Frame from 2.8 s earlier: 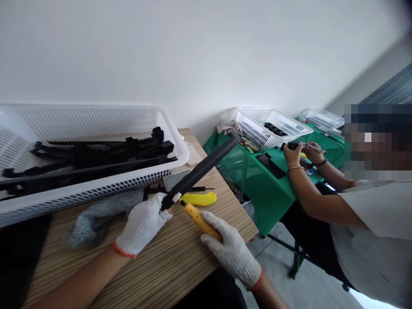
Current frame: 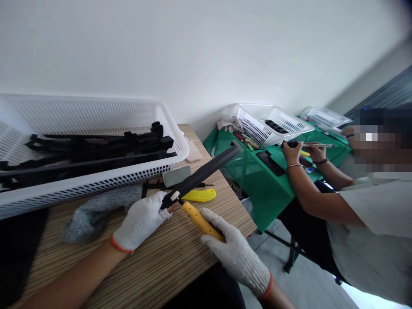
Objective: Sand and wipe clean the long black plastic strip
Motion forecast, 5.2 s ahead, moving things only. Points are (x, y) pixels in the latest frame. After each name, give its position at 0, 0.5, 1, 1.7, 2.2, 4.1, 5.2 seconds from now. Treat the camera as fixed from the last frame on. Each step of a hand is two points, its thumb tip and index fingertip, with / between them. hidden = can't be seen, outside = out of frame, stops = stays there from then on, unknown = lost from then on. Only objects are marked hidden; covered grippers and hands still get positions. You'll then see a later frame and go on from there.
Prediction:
long black plastic strip: (200, 176) (198, 181) (196, 181) (200, 178) (204, 180) (122, 150) hidden
orange handheld sanding tool: (201, 221) (243, 183) (243, 180) (223, 204) hidden (215, 196) (215, 196)
grey cloth: (98, 209) (98, 209) (98, 209) (98, 209) (98, 209) (92, 221) (253, 172)
left hand: (173, 201)/(166, 200) (173, 202)/(166, 202) (172, 202)/(165, 202) (169, 201)/(166, 199) (173, 205)/(167, 204) (13, 179)/(30, 164) unknown
right hand: (203, 239)/(198, 213) (242, 192)/(243, 178) (243, 187)/(243, 174) (226, 215)/(219, 194) unknown

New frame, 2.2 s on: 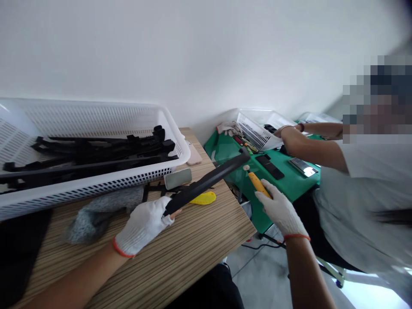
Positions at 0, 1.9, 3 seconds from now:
long black plastic strip: (205, 183) (129, 151) hidden
grey cloth: (100, 211) (96, 221) (253, 174)
left hand: (174, 207)/(169, 206) (31, 176)/(43, 164) unknown

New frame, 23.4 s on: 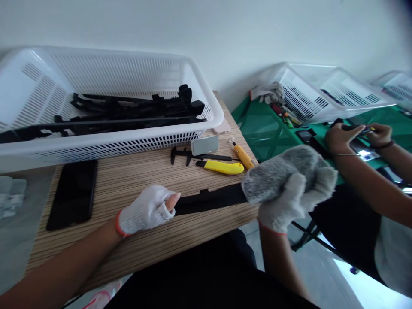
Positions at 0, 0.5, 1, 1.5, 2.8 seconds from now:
long black plastic strip: (229, 196) (231, 191) (235, 189) (231, 199) (198, 207)
grey cloth: (280, 174) (275, 168) (307, 167) (297, 179) hidden
left hand: (181, 191)/(162, 211) (185, 198)/(168, 214) (184, 195)/(167, 208) (179, 197)/(163, 214) (126, 217)/(116, 239)
right hand: (285, 171)/(307, 153) (292, 164)/(319, 156) (325, 162)/(343, 154) (303, 168)/(311, 167) unknown

